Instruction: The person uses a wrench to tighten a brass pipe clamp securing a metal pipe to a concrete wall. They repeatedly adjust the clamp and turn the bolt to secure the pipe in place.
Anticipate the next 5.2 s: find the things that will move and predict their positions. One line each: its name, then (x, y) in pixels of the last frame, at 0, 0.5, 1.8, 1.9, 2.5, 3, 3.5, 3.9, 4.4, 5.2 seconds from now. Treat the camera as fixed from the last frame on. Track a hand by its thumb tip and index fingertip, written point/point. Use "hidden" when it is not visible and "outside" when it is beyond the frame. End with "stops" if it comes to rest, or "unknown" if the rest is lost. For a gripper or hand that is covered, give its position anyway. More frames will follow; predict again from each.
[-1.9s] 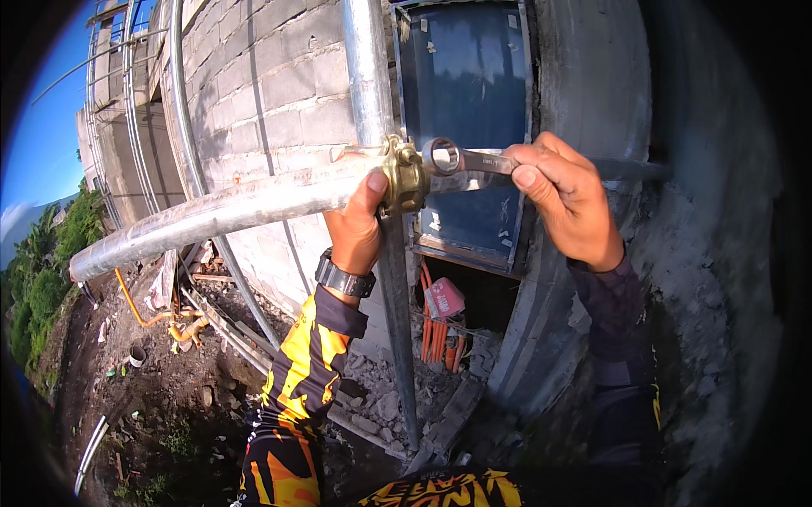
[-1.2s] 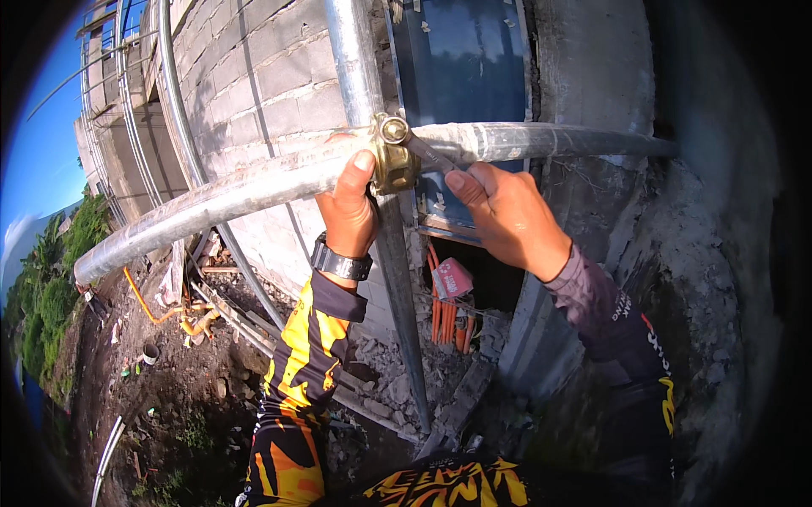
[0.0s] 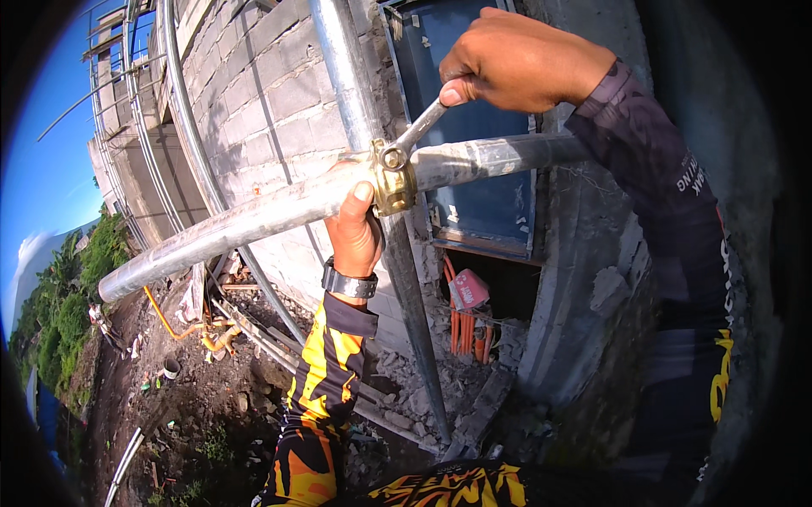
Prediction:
silver combination wrench: (434, 114) (451, 161) (458, 147) (459, 167) (395, 199) (427, 172) (479, 131) (386, 44) (504, 55) (438, 121)
left hand: (355, 187)/(362, 164) (356, 183)/(369, 163) (389, 203)/(382, 180) (387, 206)/(375, 182) (336, 171)/(341, 142) (346, 167)/(347, 142) (351, 169)/(352, 146) (302, 179)/(299, 140) (316, 192)/(308, 151) (320, 192)/(319, 166)
right hand: (457, 102)/(473, 94) (464, 164)/(490, 170) (464, 135)/(490, 125) (468, 168)/(499, 171) (400, 218)/(399, 234) (454, 187)/(463, 195) (488, 112)/(512, 135) (413, 56)/(412, 51) (530, 77)/(532, 82) (456, 100)/(479, 92)

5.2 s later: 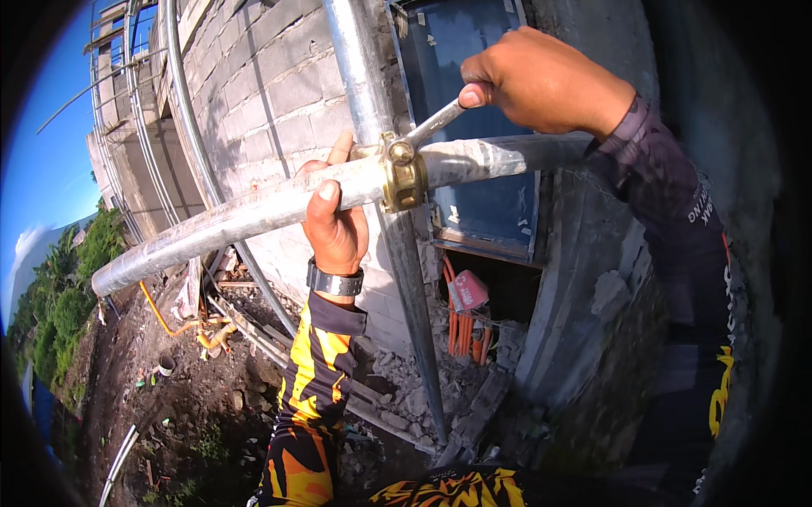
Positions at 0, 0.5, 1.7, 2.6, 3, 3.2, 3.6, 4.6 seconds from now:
silver combination wrench: (447, 115) (421, 199) (437, 106) (522, 209) (417, 233) (377, 203) (361, 199) (368, 103)
left hand: (322, 186)/(321, 159) (307, 186)/(310, 161) (328, 187)/(325, 162) (302, 186)/(305, 159) (268, 205)/(291, 168) (274, 216)/(296, 177) (271, 227)/(291, 187) (271, 223)/(291, 184)
right hand: (465, 94)/(489, 88) (435, 220)/(446, 224) (447, 94)/(488, 81) (520, 254)/(510, 243) (425, 241)/(410, 247) (383, 207)/(371, 217) (376, 205)/(350, 227) (378, 117)/(371, 92)

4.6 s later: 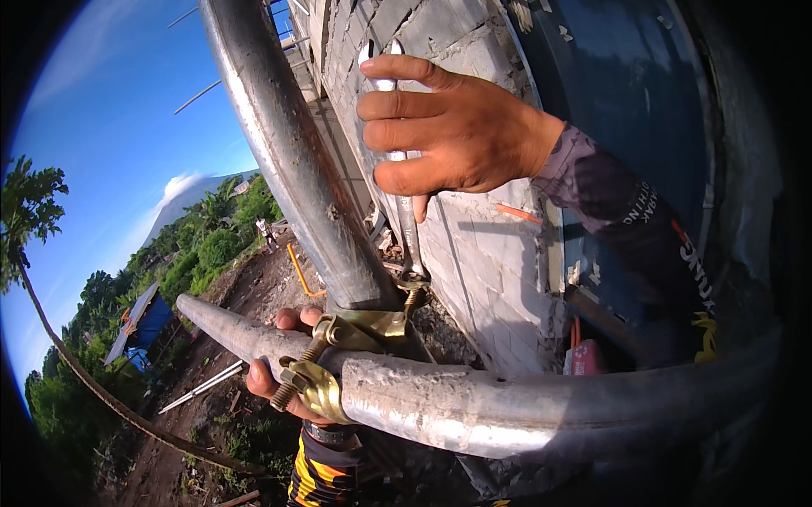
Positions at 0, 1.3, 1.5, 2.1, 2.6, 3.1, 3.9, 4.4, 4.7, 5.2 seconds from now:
silver combination wrench: (401, 190) (480, 301) (478, 258) (394, 209) (410, 289) (485, 309) (548, 300) (462, 379) (440, 380) (454, 372)
left hand: (242, 368)/(276, 321) (242, 370)/(278, 323) (242, 371)/(277, 323) (238, 370)/(272, 322) (238, 373)/(271, 324) (241, 368)/(277, 320) (245, 363)/(283, 309) (261, 309)/(304, 269) (269, 306)/(318, 258) (290, 367)/(262, 347)
right hand: (425, 207)/(400, 172) (500, 324)/(517, 324) (529, 240)/(522, 226) (354, 180)/(351, 165) (348, 327)/(329, 306) (520, 337)/(517, 323) (531, 320)/(525, 335) (442, 413)/(466, 368) (427, 415)/(450, 377) (433, 404)/(460, 371)

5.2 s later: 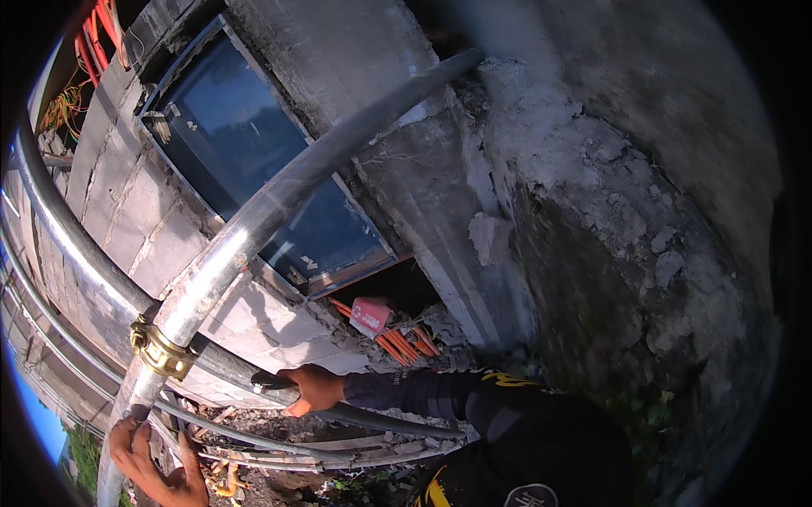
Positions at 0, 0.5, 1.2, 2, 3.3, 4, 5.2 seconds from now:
silver combination wrench: (273, 383) (270, 384) (276, 377) (286, 378) (293, 377) (227, 365) (228, 328)
left hand: (168, 441)/(135, 419) (130, 422)/(119, 400) (369, 490)/(352, 478) outside (144, 421)/(120, 389) (143, 409)/(124, 380) (208, 379)/(137, 331)
right hand: (288, 413)/(277, 380) (292, 410)/(279, 375) (291, 406)/(283, 374) (294, 402)/(288, 375) (296, 405)/(291, 374) (247, 381)/(266, 395) (242, 334)/(230, 349)

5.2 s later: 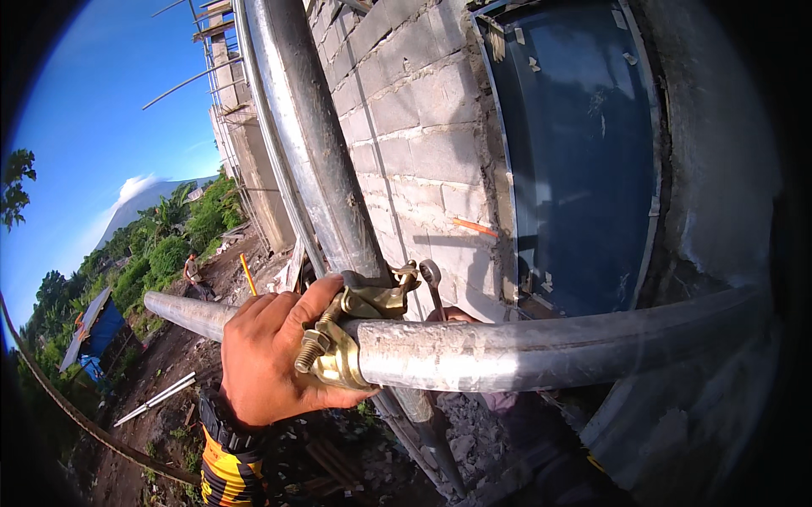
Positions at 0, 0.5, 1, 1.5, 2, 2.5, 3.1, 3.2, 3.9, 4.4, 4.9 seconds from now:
silver combination wrench: (438, 304) (402, 311) (435, 309) (484, 294) (486, 280) (414, 155) (475, 294) (473, 297) (460, 297) (407, 175) (471, 271)
left hand: (372, 386)/(334, 280) (364, 397)/(322, 295) (363, 395)/(320, 293) (371, 393)/(327, 286) (373, 392)/(331, 283) (370, 396)/(327, 285) (358, 399)/(313, 293) (357, 396)/(313, 292) (357, 388)/(317, 287) (361, 399)/(320, 285) (357, 397)/(314, 290)
right hand: (444, 325)/(420, 322) (421, 322)/(390, 334) (450, 324)/(439, 328) (550, 304)/(532, 298) (619, 242)/(595, 277) (417, 30)/(434, 59) (609, 294)/(576, 306) (611, 295)/(577, 313) (583, 296)/(558, 314) (394, 31)/(388, 78) (587, 245)/(551, 265)

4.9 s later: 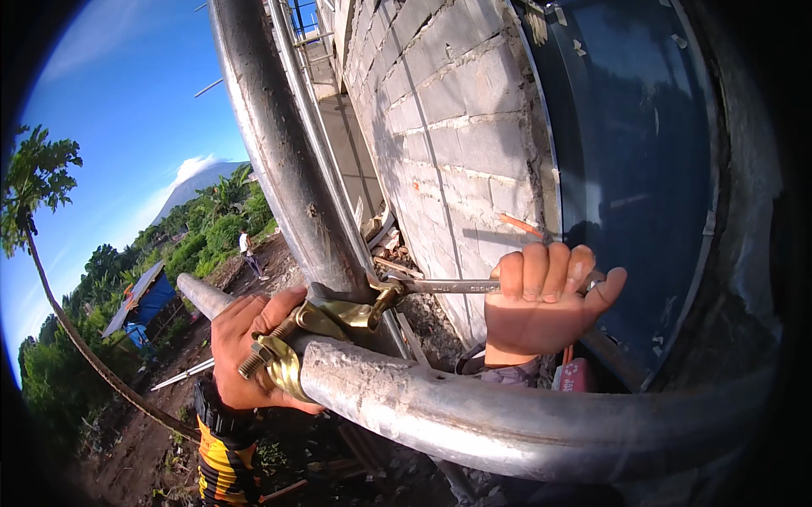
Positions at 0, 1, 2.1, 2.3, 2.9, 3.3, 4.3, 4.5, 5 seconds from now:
silver combination wrench: (480, 286) (440, 194) (500, 289) (476, 297) (465, 316) (427, 217) (481, 309) (465, 325) (481, 308)
right hand: (623, 269)/(573, 290) (495, 26)/(460, 88) (633, 313)/(588, 321) (615, 300)/(574, 320) (612, 351)/(560, 368) (487, 34)/(469, 109) (619, 324)/(581, 344) (586, 361)/(549, 375) (612, 326)/(572, 352)

